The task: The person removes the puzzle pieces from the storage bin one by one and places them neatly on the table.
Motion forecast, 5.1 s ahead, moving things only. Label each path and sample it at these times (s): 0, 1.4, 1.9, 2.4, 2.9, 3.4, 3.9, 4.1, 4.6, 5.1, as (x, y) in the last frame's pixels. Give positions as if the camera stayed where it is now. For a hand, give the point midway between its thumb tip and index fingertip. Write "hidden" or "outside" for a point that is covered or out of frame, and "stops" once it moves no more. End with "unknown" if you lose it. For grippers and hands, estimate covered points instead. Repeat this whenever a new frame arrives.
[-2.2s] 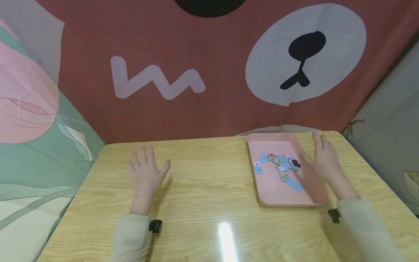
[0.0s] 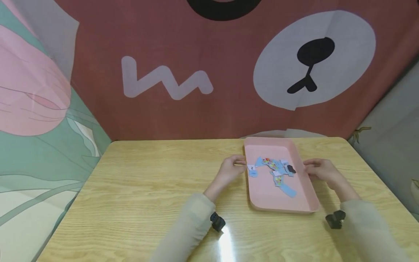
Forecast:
pink plastic tray: (280, 174) (262, 175) stops
small blue and white puzzle piece: (278, 171) (278, 171) (278, 171) (264, 175) (263, 173) (263, 170) (252, 154) (239, 147) (211, 144) (200, 150)
left hand: (248, 162) (265, 174) (264, 176) (264, 177) (263, 176) (264, 174) (251, 157) (238, 150) (211, 144) (200, 150)
right hand: (307, 167) (290, 169) (288, 168) (287, 164) stops

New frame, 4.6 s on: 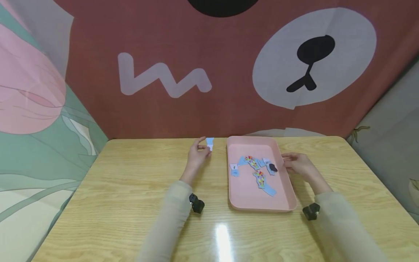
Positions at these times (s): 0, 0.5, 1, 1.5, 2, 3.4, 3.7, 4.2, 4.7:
small blue and white puzzle piece: (209, 143) (198, 149) (194, 154) stops
left hand: (209, 143) (198, 148) (194, 154) (194, 155) (194, 155) (249, 155) (259, 165) (262, 173) (262, 176)

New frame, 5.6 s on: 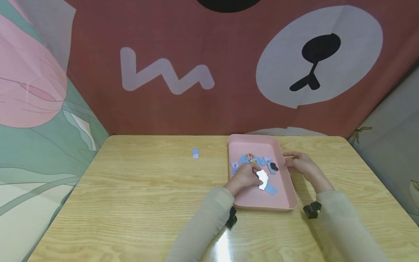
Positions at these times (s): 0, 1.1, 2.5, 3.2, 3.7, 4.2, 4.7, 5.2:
colorful patterned puzzle piece: (262, 178) (248, 155) (189, 143) (181, 150) (180, 152) (180, 151) (181, 152) hidden
left hand: (264, 178) (249, 151) (188, 138) (180, 145) (177, 149) (178, 150) (177, 151) (193, 145)

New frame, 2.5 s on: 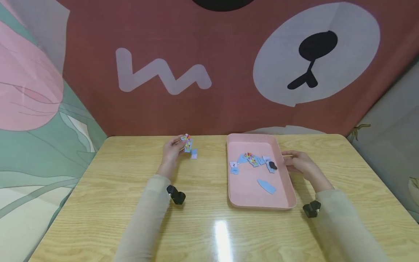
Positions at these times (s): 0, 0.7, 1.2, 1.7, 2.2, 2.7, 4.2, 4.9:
colorful patterned puzzle piece: (187, 143) (180, 151) (178, 152) (179, 152) (179, 153) hidden (179, 152) (179, 152)
left hand: (186, 138) (178, 146) (175, 150) (176, 150) (175, 151) (191, 145) (264, 175) (267, 183)

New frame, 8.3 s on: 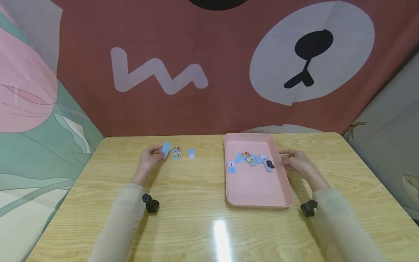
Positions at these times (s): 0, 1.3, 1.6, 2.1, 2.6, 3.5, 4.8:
left hand: (165, 151) (164, 155) (164, 155) (163, 156) (175, 150) (239, 155) (270, 161)

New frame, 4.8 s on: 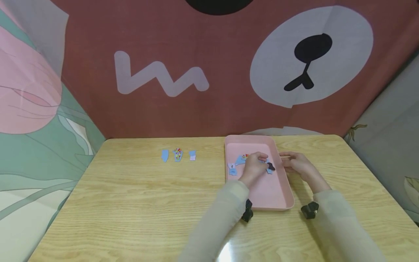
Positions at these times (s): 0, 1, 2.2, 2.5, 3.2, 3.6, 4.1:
small black-backed puzzle piece: (271, 166) (271, 166) (273, 171) (277, 168) (256, 151) (233, 148) (207, 145)
left hand: (270, 162) (273, 165) (274, 170) (277, 167) (256, 151) (234, 145) (209, 145)

